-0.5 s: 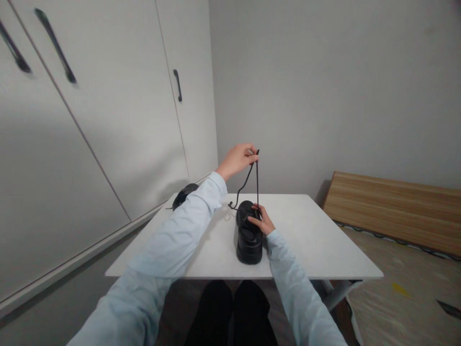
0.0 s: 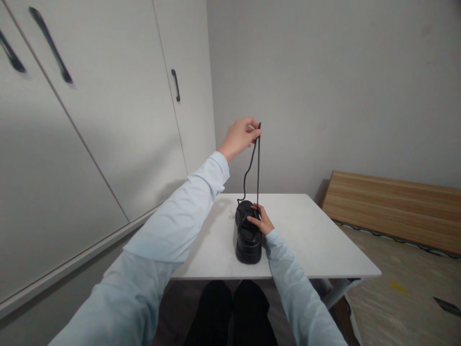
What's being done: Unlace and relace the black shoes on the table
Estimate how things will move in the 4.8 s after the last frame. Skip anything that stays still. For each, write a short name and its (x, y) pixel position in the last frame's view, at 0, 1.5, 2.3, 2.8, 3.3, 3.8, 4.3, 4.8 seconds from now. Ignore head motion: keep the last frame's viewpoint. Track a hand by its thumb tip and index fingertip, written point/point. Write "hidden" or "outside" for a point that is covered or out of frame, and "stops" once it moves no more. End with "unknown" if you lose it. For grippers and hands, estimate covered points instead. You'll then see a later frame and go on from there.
black shoelace: (258, 173) (234, 203) (232, 218) (232, 220) (232, 220) (232, 220) (232, 219) (234, 213)
left hand: (259, 133)/(259, 131) (239, 160)/(239, 160) (235, 208)/(236, 209) (233, 211)/(235, 213) (235, 211)/(236, 213) (236, 211)/(238, 212) (237, 213)/(239, 212) (222, 199)/(224, 199)
right hand: (248, 218)/(253, 204) (250, 217)/(253, 204) (252, 217)/(247, 212) stops

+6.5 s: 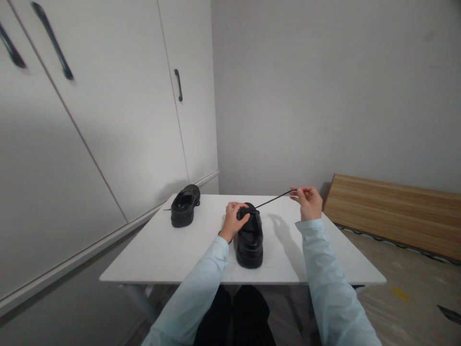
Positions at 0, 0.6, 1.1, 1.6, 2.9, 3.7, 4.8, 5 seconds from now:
black shoelace: (262, 205) (267, 207) (262, 213) (259, 216) (251, 216) (236, 216) (233, 220) (235, 220)
left hand: (248, 215)/(248, 209) (250, 216)/(253, 217) (250, 217)/(254, 216) (251, 218)/(254, 216) (252, 218)/(253, 216) (226, 198)/(227, 203) (228, 202)/(229, 203) (242, 212)/(243, 212)
right hand: (297, 188)/(301, 191) (314, 193)/(316, 195) (270, 209)/(274, 211) (259, 213)/(261, 218) (252, 215)/(252, 213) (252, 222)/(253, 207) (253, 222)/(253, 210) (253, 222)/(253, 213)

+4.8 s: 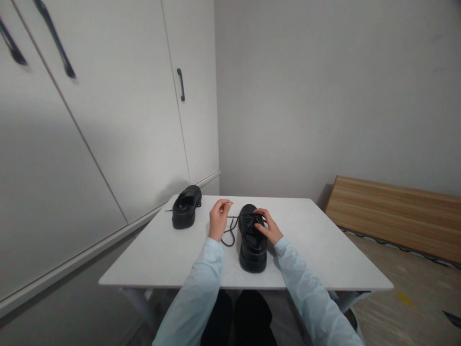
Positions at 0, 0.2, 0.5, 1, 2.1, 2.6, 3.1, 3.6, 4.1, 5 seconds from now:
black shoelace: (235, 222) (237, 223) (237, 224) (238, 224) (245, 222) (257, 218) (258, 223) (253, 222) (240, 220) (239, 217)
left hand: (230, 204)/(231, 205) (244, 214)/(245, 214) (244, 217)/(244, 217) (245, 218)/(245, 220) (249, 221)/(246, 208) (251, 227)/(249, 209) (251, 227)/(249, 211) (245, 215)/(244, 209) (232, 217)/(229, 218) (232, 208)/(233, 208)
right hand: (256, 224)/(256, 212) (255, 224)/(255, 215) (256, 223)/(254, 221) (256, 223)/(251, 222) (254, 222)/(253, 222) (276, 210)/(274, 213) (279, 211)/(279, 214) (267, 218)/(269, 221) (268, 219)/(268, 217) (267, 212)/(265, 210)

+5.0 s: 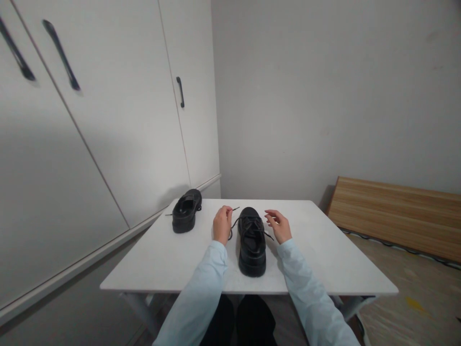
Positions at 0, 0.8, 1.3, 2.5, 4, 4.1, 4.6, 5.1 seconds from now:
black shoelace: (239, 220) (246, 220) (252, 209) (255, 218) (260, 222) (260, 222) (260, 222) (260, 217)
left hand: (231, 211)/(232, 212) (242, 214)/(245, 215) (241, 217)/(240, 215) (244, 215)/(245, 211) (253, 218)/(254, 219) (253, 219)/(254, 220) (257, 219)/(254, 221) (254, 214)/(253, 214)
right hand: (267, 215)/(265, 213) (249, 216)/(248, 214) (262, 204)/(262, 206) (261, 219)/(264, 219) (261, 221)/(265, 224) (261, 221)/(265, 224) (261, 222)/(262, 220) (262, 216)/(266, 216)

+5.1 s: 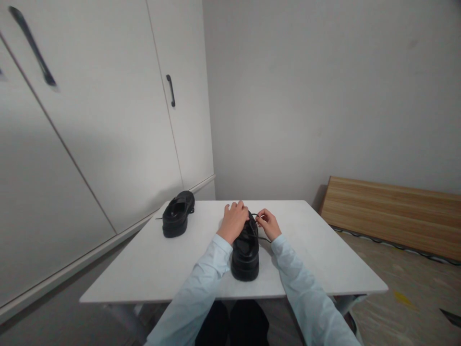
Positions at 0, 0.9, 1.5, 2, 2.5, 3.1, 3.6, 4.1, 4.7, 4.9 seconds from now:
black shoelace: (253, 219) (243, 215) (233, 210) (230, 212) (231, 217) (238, 222) (239, 226) (239, 226) (239, 226) (244, 227)
left hand: (247, 216)/(246, 216) (221, 192)/(222, 194) (205, 177)/(204, 181) (197, 176)/(194, 179) (221, 207)/(220, 204) (234, 223)/(234, 224) (237, 225)/(237, 226) (236, 226)/(238, 227) (237, 226)/(238, 227) (241, 231)/(239, 218)
right hand: (256, 218)/(259, 218) (260, 217)/(262, 219) (248, 229)/(250, 215) (248, 229)/(250, 215) (248, 228)/(247, 215) (250, 220)/(244, 224) (247, 221)/(244, 225) (244, 223)/(242, 226) stops

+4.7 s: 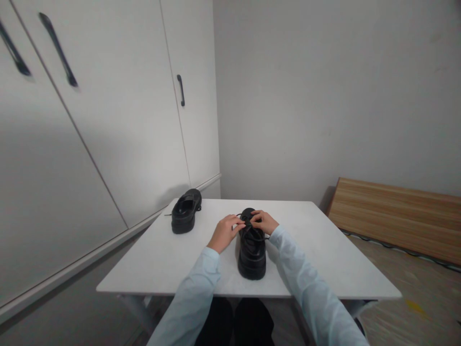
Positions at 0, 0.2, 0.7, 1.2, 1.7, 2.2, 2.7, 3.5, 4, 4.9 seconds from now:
black shoelace: (246, 225) (250, 226) (255, 221) (262, 216) (263, 219) (259, 221) (257, 229) stops
left hand: (245, 225)/(245, 226) (249, 230)/(246, 217) (249, 231)/(246, 211) (249, 232)/(245, 211) (249, 231)/(248, 214) (250, 231)/(249, 214) (250, 231)/(249, 214) (252, 228)/(255, 228) (255, 230)/(256, 228) (256, 231)/(255, 230)
right hand: (251, 225)/(249, 225) (251, 223)/(250, 224) (264, 209)/(264, 213) (300, 197)/(299, 202) (310, 204)/(309, 209) (268, 216)/(270, 218) (257, 222)/(261, 226) (253, 226)/(253, 222) stops

